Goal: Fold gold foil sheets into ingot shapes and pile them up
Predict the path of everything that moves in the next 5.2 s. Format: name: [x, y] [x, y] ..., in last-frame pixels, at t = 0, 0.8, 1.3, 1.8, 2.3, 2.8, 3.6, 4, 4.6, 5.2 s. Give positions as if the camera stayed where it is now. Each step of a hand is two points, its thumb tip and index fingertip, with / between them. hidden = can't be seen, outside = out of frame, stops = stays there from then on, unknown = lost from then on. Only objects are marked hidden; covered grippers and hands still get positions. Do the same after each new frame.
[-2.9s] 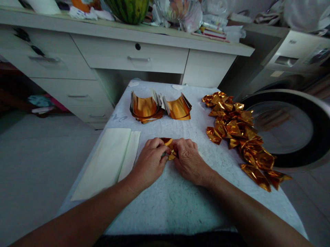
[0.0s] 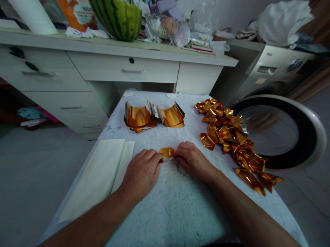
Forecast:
left hand: [160, 162]/[163, 161] [158, 158]/[158, 162] [158, 157]/[156, 161] [158, 156]/[156, 157] [157, 157]/[157, 159] [160, 155]/[163, 156] [159, 158]/[166, 154] [158, 157]/[164, 158] [158, 159]/[161, 158] [156, 161]/[166, 154]
right hand: [177, 156]/[174, 160] [176, 155]/[176, 157] [175, 152]/[179, 156] [175, 151]/[179, 155] [176, 152]/[173, 151] [177, 150]/[176, 151] [176, 149]/[174, 151] [171, 154]/[169, 156] [162, 157]/[170, 154] [172, 155]/[175, 149]

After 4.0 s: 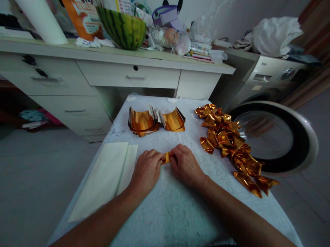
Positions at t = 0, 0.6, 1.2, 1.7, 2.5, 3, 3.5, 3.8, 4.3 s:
left hand: [160, 160]/[166, 161] [160, 162]/[163, 161] [158, 164]/[168, 157] [158, 163]/[168, 156] [158, 163]/[167, 157] [165, 166]/[167, 157] [164, 160]/[167, 155] [162, 157]/[166, 154] [160, 158]/[165, 153]
right hand: [173, 157]/[171, 159] [164, 160]/[171, 157] [173, 158]/[176, 152] [180, 157]/[181, 149] [186, 156]/[183, 150] [180, 161]/[177, 155] [180, 158]/[175, 153] [180, 159]/[176, 152] [174, 158]/[174, 154]

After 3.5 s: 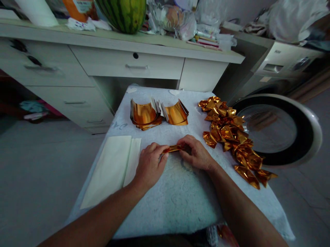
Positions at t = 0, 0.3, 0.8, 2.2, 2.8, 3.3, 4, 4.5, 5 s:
left hand: [167, 153]/[170, 148] [165, 151]/[169, 147] [163, 152]/[168, 146] [169, 141]/[172, 141] [167, 142]/[170, 144] [166, 143]/[171, 142] [166, 141]/[169, 146] [168, 144]/[173, 143] [166, 144]/[171, 141]
right hand: [183, 152]/[178, 147] [183, 152]/[179, 146] [177, 152]/[177, 147] [184, 144]/[180, 145] [183, 145]/[181, 145] [183, 145]/[180, 145] [179, 145]/[178, 146] stops

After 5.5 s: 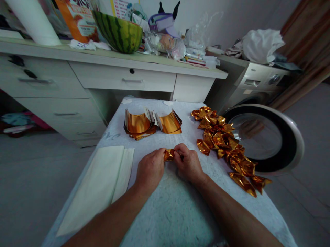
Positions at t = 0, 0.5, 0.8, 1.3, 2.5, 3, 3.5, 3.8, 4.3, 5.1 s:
folded gold foil ingot: [169, 154] [169, 153] [168, 154] [195, 131] hidden hidden hidden hidden hidden hidden
heap of gold foil ingots: [226, 145] [226, 145] [226, 145] [226, 145] [230, 144] [229, 143] [236, 142] [235, 143] [238, 143] [234, 147]
left hand: [162, 155]/[166, 151] [162, 154]/[166, 150] [161, 153]/[165, 149] [165, 154]/[163, 142] [164, 159]/[166, 148] [164, 159]/[166, 149] [164, 159]/[167, 149] [164, 160]/[167, 150] stops
right hand: [175, 153]/[173, 154] [175, 153]/[173, 153] [175, 154]/[172, 153] [206, 134]/[204, 131] [187, 131]/[190, 121] [189, 126]/[192, 118] [202, 122]/[206, 115] [200, 125]/[201, 118] [213, 122]/[215, 116] [196, 137]/[195, 133]

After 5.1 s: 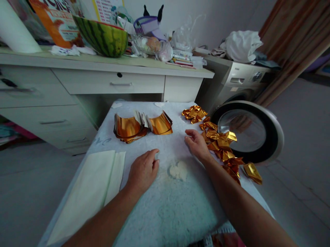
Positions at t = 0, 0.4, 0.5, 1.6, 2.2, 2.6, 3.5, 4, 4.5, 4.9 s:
flat gold foil sheet: hidden [160, 124] [159, 124] [167, 133] [165, 152] [164, 156] [168, 127] [161, 125] stops
left hand: [156, 160]/[159, 152] [157, 161]/[160, 153] [157, 160]/[160, 153] [156, 156]/[156, 147] [147, 147]/[148, 143] [151, 150]/[149, 143] [147, 149]/[144, 141] [151, 153]/[149, 143] [152, 154]/[151, 145] [152, 154]/[152, 145]
right hand: [186, 136]/[185, 132] [177, 130]/[176, 130] [172, 128]/[173, 128] [181, 132]/[182, 134] [178, 140]/[180, 140] [174, 147]/[174, 146] [177, 126]/[179, 129] [172, 126]/[171, 121] [168, 128]/[172, 127] [174, 129]/[173, 132]

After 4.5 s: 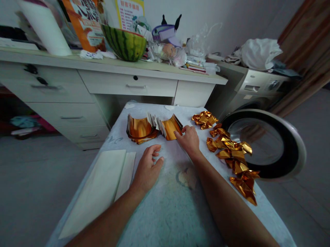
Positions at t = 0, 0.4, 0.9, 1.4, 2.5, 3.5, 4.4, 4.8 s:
flat gold foil sheet: [172, 128] [172, 130] [179, 142] [176, 150] [178, 152] [180, 150] [176, 166] [175, 168]
left hand: [161, 158]/[161, 148] [162, 158]/[162, 148] [164, 153]/[159, 145] [163, 157]/[154, 143] [163, 157]/[163, 149] [164, 157]/[165, 151] [169, 179]/[173, 157] [174, 173]/[175, 170]
right hand: [178, 132]/[182, 132] [184, 133]/[184, 137] [193, 141]/[197, 143] [194, 147]/[196, 148] [198, 143]/[200, 148] [199, 141]/[199, 143] [193, 164]/[187, 161] [186, 163]/[184, 164]

